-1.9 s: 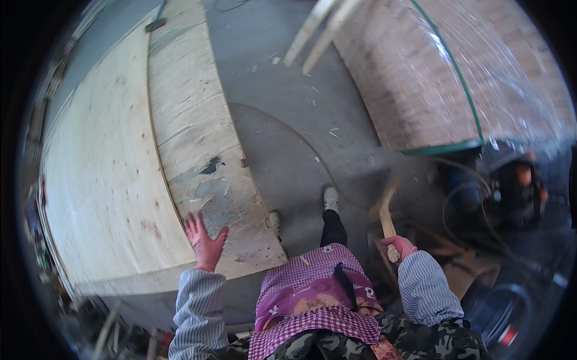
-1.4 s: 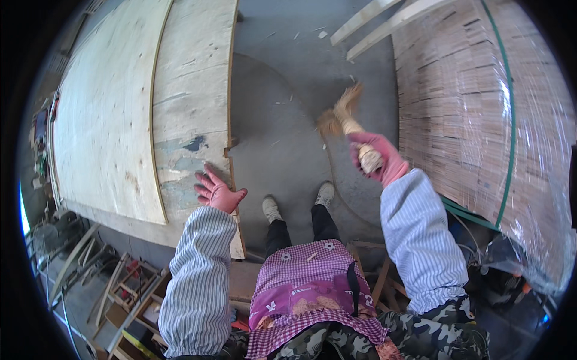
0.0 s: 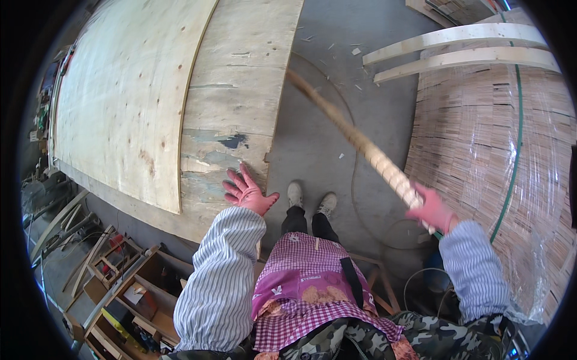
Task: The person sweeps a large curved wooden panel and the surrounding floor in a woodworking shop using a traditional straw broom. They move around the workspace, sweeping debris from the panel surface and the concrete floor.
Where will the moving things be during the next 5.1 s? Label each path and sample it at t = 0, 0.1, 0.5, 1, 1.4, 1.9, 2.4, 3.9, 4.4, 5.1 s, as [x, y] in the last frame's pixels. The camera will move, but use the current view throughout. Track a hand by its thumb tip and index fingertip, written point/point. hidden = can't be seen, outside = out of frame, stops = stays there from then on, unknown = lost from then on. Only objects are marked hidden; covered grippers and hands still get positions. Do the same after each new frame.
straw broom: [359, 140] [364, 178] [381, 165] [393, 146] [401, 157] [386, 93] [393, 61] outside [359, 3] [338, 0]
long pale wooden plank: [469, 58] [469, 58] [469, 58] [469, 58] [469, 58] [469, 58] [469, 58] [513, 175] [483, 162] [483, 162]
long pale wooden plank: [460, 35] [460, 35] [460, 35] [460, 35] [460, 35] [460, 35] [460, 35] [460, 35] [460, 35] [507, 51]
left hand: [278, 195]/[237, 166] [278, 195]/[237, 165] [276, 195]/[236, 165] [275, 198]/[236, 168] [277, 200]/[236, 172] [280, 179]/[243, 157] [392, 72]/[402, 86] outside/[370, 2] [346, 1]/[363, 10] [330, 1]/[346, 11]
right hand: [409, 213]/[409, 181] [412, 244]/[413, 214] [414, 222]/[415, 203] [412, 229]/[419, 208] [397, 181]/[399, 183] [401, 164]/[397, 161] [479, 96]/[470, 93] [521, 172]/[519, 176] [522, 80]/[518, 83] [540, 67]/[543, 78]

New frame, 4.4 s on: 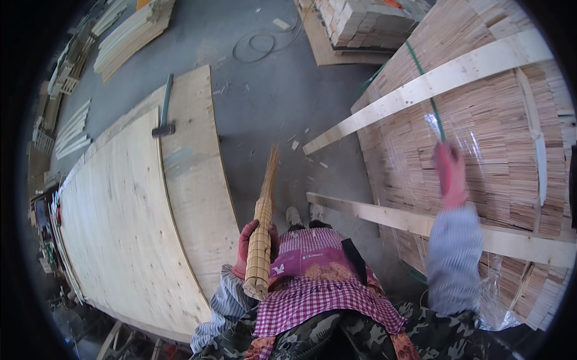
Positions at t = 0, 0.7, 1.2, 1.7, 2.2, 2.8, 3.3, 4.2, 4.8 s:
straw broom: [263, 214] [249, 219] [262, 202] [311, 170] [309, 161] [289, 166] [271, 170] [261, 115] [253, 133]
long pale wooden plank: [424, 87] [425, 140] [433, 190] stops
left hand: [254, 221]/[268, 224] [245, 226]/[258, 230] [259, 206]/[274, 209] [289, 187]/[273, 175] [228, 174]/[192, 167] [233, 172]/[196, 165] [235, 171]/[196, 164] [235, 172]/[197, 165] [235, 183]/[198, 175]
right hand: [442, 149]/[439, 151] [460, 131]/[469, 128] [467, 185]/[457, 184] [324, 211]/[324, 211] [307, 167]/[300, 173] [289, 181]/[281, 184] [295, 216]/[294, 218] [283, 119]/[285, 120] [266, 127]/[270, 135]

